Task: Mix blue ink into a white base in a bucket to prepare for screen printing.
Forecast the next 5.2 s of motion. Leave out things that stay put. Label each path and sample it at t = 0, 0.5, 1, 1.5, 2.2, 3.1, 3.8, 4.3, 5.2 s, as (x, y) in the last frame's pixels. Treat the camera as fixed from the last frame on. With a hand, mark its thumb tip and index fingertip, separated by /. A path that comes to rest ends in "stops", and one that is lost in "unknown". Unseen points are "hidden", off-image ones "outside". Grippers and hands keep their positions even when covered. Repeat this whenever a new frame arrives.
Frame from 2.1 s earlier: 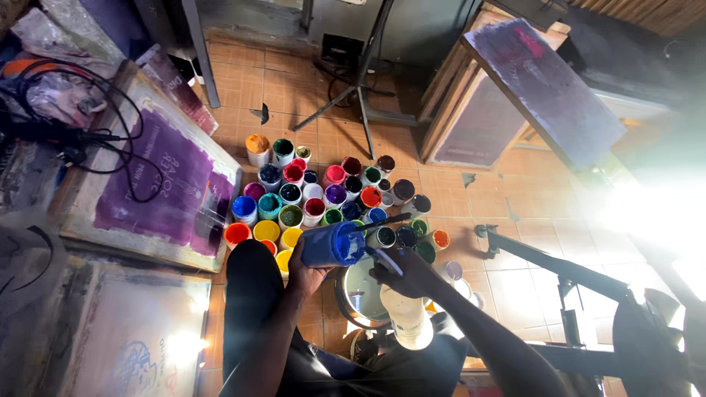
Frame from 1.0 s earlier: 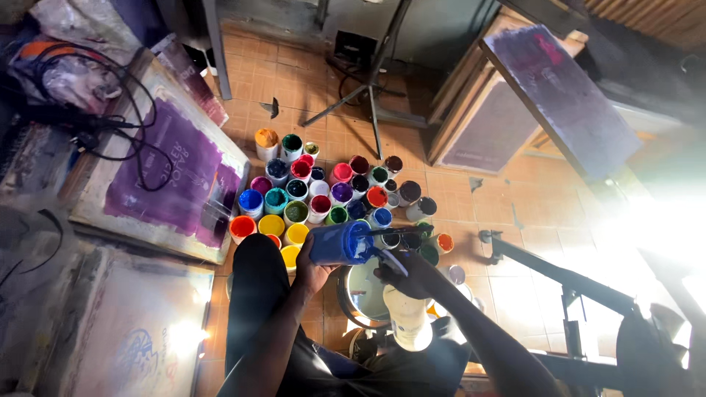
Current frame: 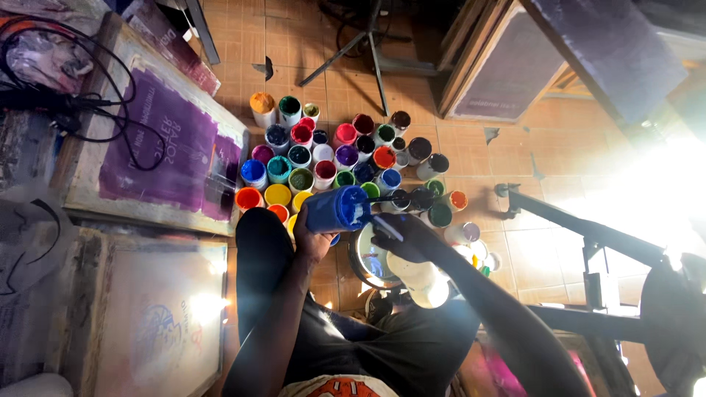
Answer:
cream plastic spray bottle: (419, 276) (418, 273) (415, 273) (404, 271) (415, 284) (412, 278) (423, 293) (423, 286) (423, 287)
dark stirring stick: (392, 198) (387, 201) (391, 208) (387, 203) (394, 213) (393, 215) (397, 218) stops
right hand: (372, 237)/(375, 228) (369, 234)/(375, 225) (371, 232)/(378, 226) (371, 235)/(379, 230) (373, 239)/(380, 231) (379, 245)/(386, 242) (371, 246)/(376, 241) (373, 235)/(385, 241) (371, 236)/(384, 241)

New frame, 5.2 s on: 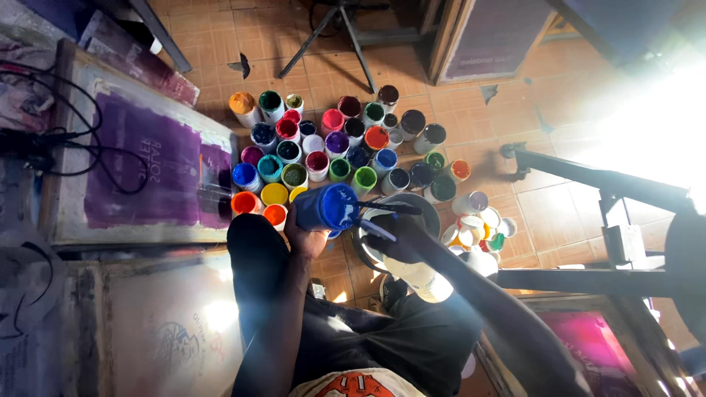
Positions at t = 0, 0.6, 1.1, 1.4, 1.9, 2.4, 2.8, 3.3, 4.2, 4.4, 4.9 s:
blue ink jar: (327, 208) (321, 208) (322, 209) (321, 210) (322, 208) (322, 206) (320, 207) (319, 208) (312, 205) (311, 205) (313, 216)
cream plastic spray bottle: (419, 273) (414, 264) (416, 267) (418, 267) (407, 259) (403, 257) (408, 264) (407, 268) (365, 244) (346, 253) hidden
dark stirring stick: (388, 207) (381, 204) (382, 206) (382, 211) (381, 208) (382, 203) (381, 203) (380, 206) (357, 199) (354, 196) (345, 224)
right hand: (357, 230)/(374, 232) (363, 238)/(370, 226) (362, 235)/(369, 230) (358, 232)/(368, 222) (362, 235)/(365, 218) (357, 236)/(365, 230) (352, 223)/(361, 215) (355, 235)/(362, 224) (361, 240)/(361, 228) (338, 242)/(343, 232) (327, 248)/(328, 229)

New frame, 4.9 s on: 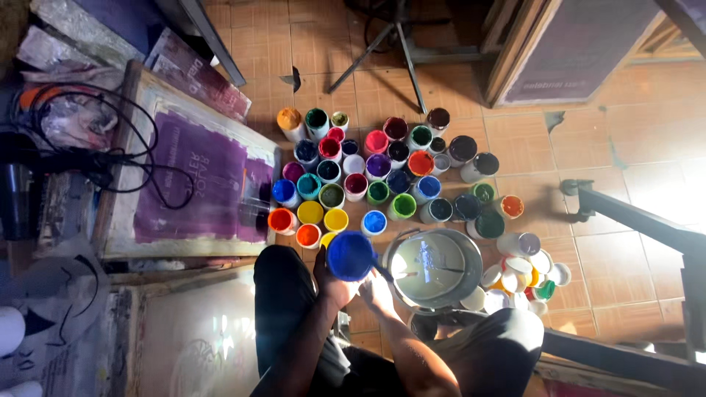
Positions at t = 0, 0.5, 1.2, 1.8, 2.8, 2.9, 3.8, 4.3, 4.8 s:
blue ink jar: (349, 256) (362, 264) (392, 263) (385, 288) (403, 292) (406, 291) stops
dark stirring stick: (381, 269) (397, 294) (417, 285) (410, 318) (425, 328) (429, 319) (442, 320) (427, 314) (438, 313)
left hand: (322, 245)/(344, 239) (336, 239)/(345, 247) (365, 248)/(379, 245) (360, 259)/(373, 268) (374, 264)/(392, 271) (379, 264)/(398, 273) stops
right hand: (358, 278)/(362, 258) (367, 272)/(377, 251) (430, 307)/(436, 273) (463, 308)/(434, 341) (439, 313)/(433, 345) (445, 301)/(437, 332) (461, 303)/(458, 330) (461, 300)/(449, 330) (461, 305)/(449, 333)

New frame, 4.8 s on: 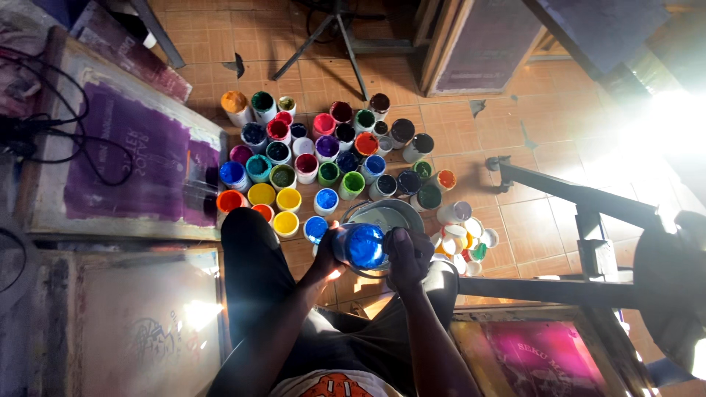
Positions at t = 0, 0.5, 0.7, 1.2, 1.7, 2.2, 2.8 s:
dark stirring stick: (383, 241) (392, 240) (366, 259) (371, 254) (373, 252) (382, 259) (387, 236)
left hand: (336, 223)/(345, 233) (344, 220)/(351, 234) (338, 227)/(346, 237) (337, 226)/(347, 236) (334, 224)/(344, 233) (327, 215)/(337, 221) (335, 222)/(347, 229)
right hand: (401, 231)/(393, 258) (410, 222)/(414, 247) (382, 236)/(388, 257) (389, 237)/(388, 266) (408, 234)/(400, 264) (411, 243)/(404, 274) (405, 226)/(400, 251)

